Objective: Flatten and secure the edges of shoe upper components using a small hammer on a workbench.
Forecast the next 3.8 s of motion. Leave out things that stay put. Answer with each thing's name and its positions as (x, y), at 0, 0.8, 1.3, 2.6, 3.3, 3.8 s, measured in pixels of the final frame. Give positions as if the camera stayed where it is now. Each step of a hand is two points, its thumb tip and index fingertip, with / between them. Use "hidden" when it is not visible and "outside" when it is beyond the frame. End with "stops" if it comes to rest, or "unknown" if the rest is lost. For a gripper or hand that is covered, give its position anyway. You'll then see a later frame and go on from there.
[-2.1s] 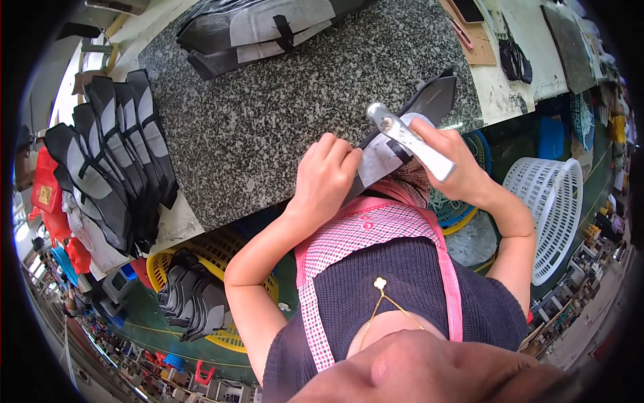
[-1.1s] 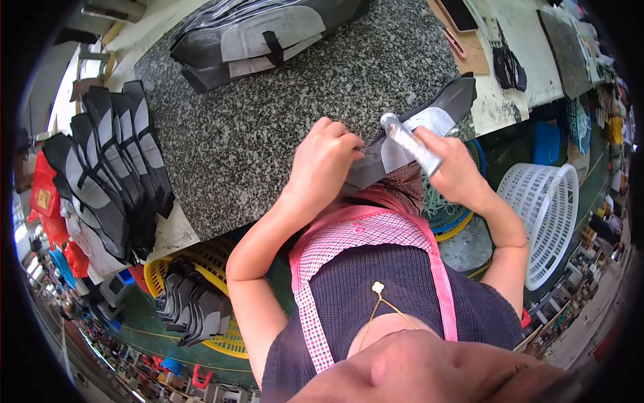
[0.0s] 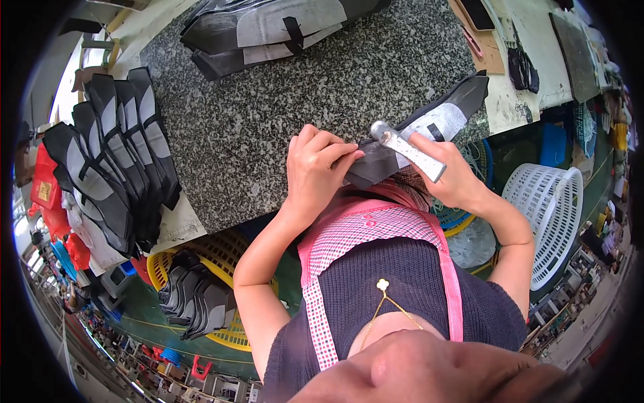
small metal hammer with wooden handle: (409, 151) (402, 154) (558, 219) (537, 77) outside outside
black and grey shoe upper: (428, 129) (432, 126) (275, 37) (79, 194) stops
black and grey shoe upper: (289, 20) (289, 20) hidden (280, 14) (260, 16) (390, 169)
left hand: (360, 155)/(351, 149) (380, 182)/(386, 160) (234, 148)/(221, 132) (306, 15)/outside (249, 28)/(235, 14) (389, 176)/(381, 152)
right hand: (413, 165)/(408, 150) (400, 168)/(399, 153) (608, 220)/(594, 224) (489, 54)/(503, 55) (246, 13)/outside (250, 9)/outside

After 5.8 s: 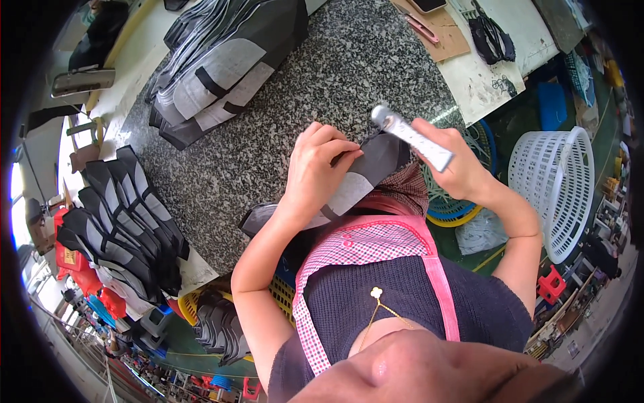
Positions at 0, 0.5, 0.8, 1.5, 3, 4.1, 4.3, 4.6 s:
small metal hammer with wooden handle: (413, 139) (404, 142) (399, 146) (399, 162) (414, 131) (398, 137) (396, 155) (406, 151)
black and grey shoe upper: (330, 196) (329, 193) (331, 204) (332, 207) (367, 161) (366, 173) (367, 174) (366, 179)
left hand: (357, 156)/(355, 147) (355, 168)/(363, 151) (356, 170)/(356, 163) (353, 176)/(350, 164) (367, 152)/(370, 133) (352, 165)/(351, 159) (354, 165)/(350, 158) (346, 178)/(343, 173)
right hand: (414, 148)/(409, 137) (412, 153)/(405, 139) (405, 158)/(398, 145) (404, 178)/(400, 160) (423, 140)/(420, 131) (405, 155)/(397, 145) (399, 162)/(396, 156) (399, 165)/(395, 155)

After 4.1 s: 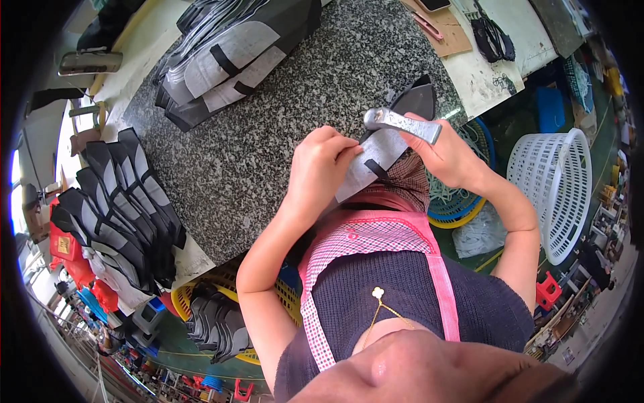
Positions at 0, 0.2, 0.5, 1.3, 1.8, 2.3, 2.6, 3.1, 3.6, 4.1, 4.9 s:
small metal hammer with wooden handle: (404, 125) (401, 142) (412, 137) (378, 178) (369, 182) (398, 134) (388, 152) (377, 170) (367, 171) (360, 181) (355, 128)
black and grey shoe upper: (370, 161) (372, 162) (370, 167) (364, 175) (363, 175) (381, 141) (382, 143) (381, 139) (376, 137) (376, 139) (381, 131)
left hand: (357, 153)/(355, 147) (359, 153)/(355, 146) (350, 166)/(348, 160) (337, 187)/(335, 181) (330, 199)/(330, 189) (346, 173)/(340, 164) (343, 180)/(344, 166) (335, 185)/(331, 173) (326, 190)/(314, 185) (329, 195)/(325, 189) (357, 177)/(365, 161)
right hand: (410, 143)/(402, 133) (405, 149)/(402, 144) (405, 151)/(401, 142) (385, 184)/(379, 174) (379, 185)/(374, 176) (399, 155)/(389, 138) (395, 171)/(389, 151) (382, 185)/(375, 167) (373, 185)/(369, 174) (364, 192)/(362, 176) (355, 138)/(359, 149)

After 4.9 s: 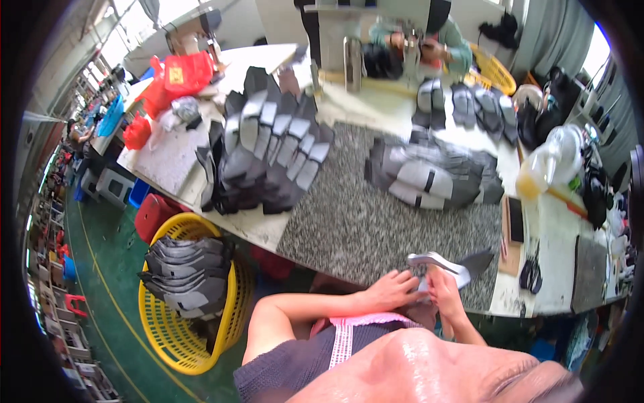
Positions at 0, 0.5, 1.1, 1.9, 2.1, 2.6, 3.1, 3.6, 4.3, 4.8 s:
small metal hammer with wooden handle: (439, 268) (494, 287) (477, 185) (484, 188) (491, 228) (459, 289) (461, 279) (453, 287) (440, 289) (438, 283)
black and grey shoe upper: (448, 280) (238, 121) (246, 126) stops
black and grey shoe upper: (428, 178) (428, 178) (416, 181) (368, 236) (384, 281) (391, 281) (392, 280) (393, 281) (389, 285) (390, 291)
left hand: (410, 298)/(423, 292) (242, 141)/(240, 127) (446, 194)/(447, 176) (386, 219)/(390, 207) (422, 276)/(423, 271) (430, 272)/(430, 268) (422, 276)/(430, 271) (418, 279)/(427, 274) (413, 279)/(416, 274) (402, 282)/(405, 277)
right hand: (436, 272)/(429, 281) (513, 272)/(498, 277) (475, 184)/(468, 195) (483, 189)/(473, 199) (489, 231)/(475, 238) (458, 292)/(454, 293) (462, 287)/(459, 285) (452, 292)/(453, 289) (443, 297)/(443, 290) (440, 292)/(440, 289)

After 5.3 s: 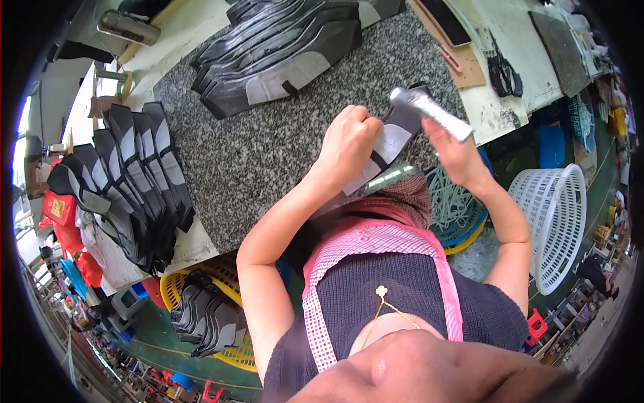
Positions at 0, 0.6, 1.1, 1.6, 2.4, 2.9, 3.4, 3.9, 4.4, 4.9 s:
small metal hammer with wooden handle: (432, 113) (415, 133) (410, 126) (384, 165) (372, 175) (411, 138) (385, 166) (381, 153) (373, 161) (368, 172)
black and grey shoe upper: (374, 153) (383, 147) (380, 153) (380, 161) (373, 161) (389, 149) (404, 134) stops
left hand: (376, 134)/(376, 130) (368, 150)/(374, 136) (363, 157)/(360, 150) (353, 173)/(354, 164) (331, 192)/(333, 185) (346, 174)/(349, 168) (348, 169)/(348, 159) (342, 171)/(335, 163) (343, 171)/(340, 167) (346, 180)/(343, 175)
right hand: (423, 124)/(415, 117) (419, 136)/(414, 124) (408, 136)/(407, 133) (395, 167)/(394, 157) (386, 181)/(382, 172) (405, 160)/(399, 145) (398, 164)/(397, 157) (391, 167)/(385, 159) (389, 166)/(378, 154) (383, 174)/(376, 163)

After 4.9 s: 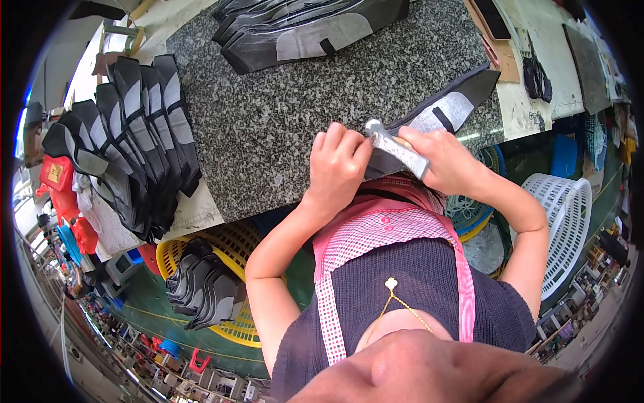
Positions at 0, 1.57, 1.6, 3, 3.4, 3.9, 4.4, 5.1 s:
small metal hammer with wooden handle: (396, 149) outside outside outside (457, 93) (452, 143) (461, 119) (453, 132)
black and grey shoe upper: (439, 116) (95, 175) stops
black and grey shoe upper: (322, 38) (309, 35) (310, 36) (135, 163) (360, 162) (362, 155) (363, 158) (364, 161)
left hand: (372, 154)/(369, 148) (334, 27)/(316, 9) (342, 26)/(322, 9) (166, 175)/(146, 164) (384, 147)/(394, 130) (412, 119)/(412, 109) (403, 125)/(413, 117) (399, 136)/(408, 127)
right hand: (413, 153)/(406, 140) (377, 0)/(372, 14) (368, 2)/(362, 10) outside (452, 108)/(449, 108) (454, 151)/(449, 133) (463, 132)/(462, 133) (450, 141)/(451, 135)

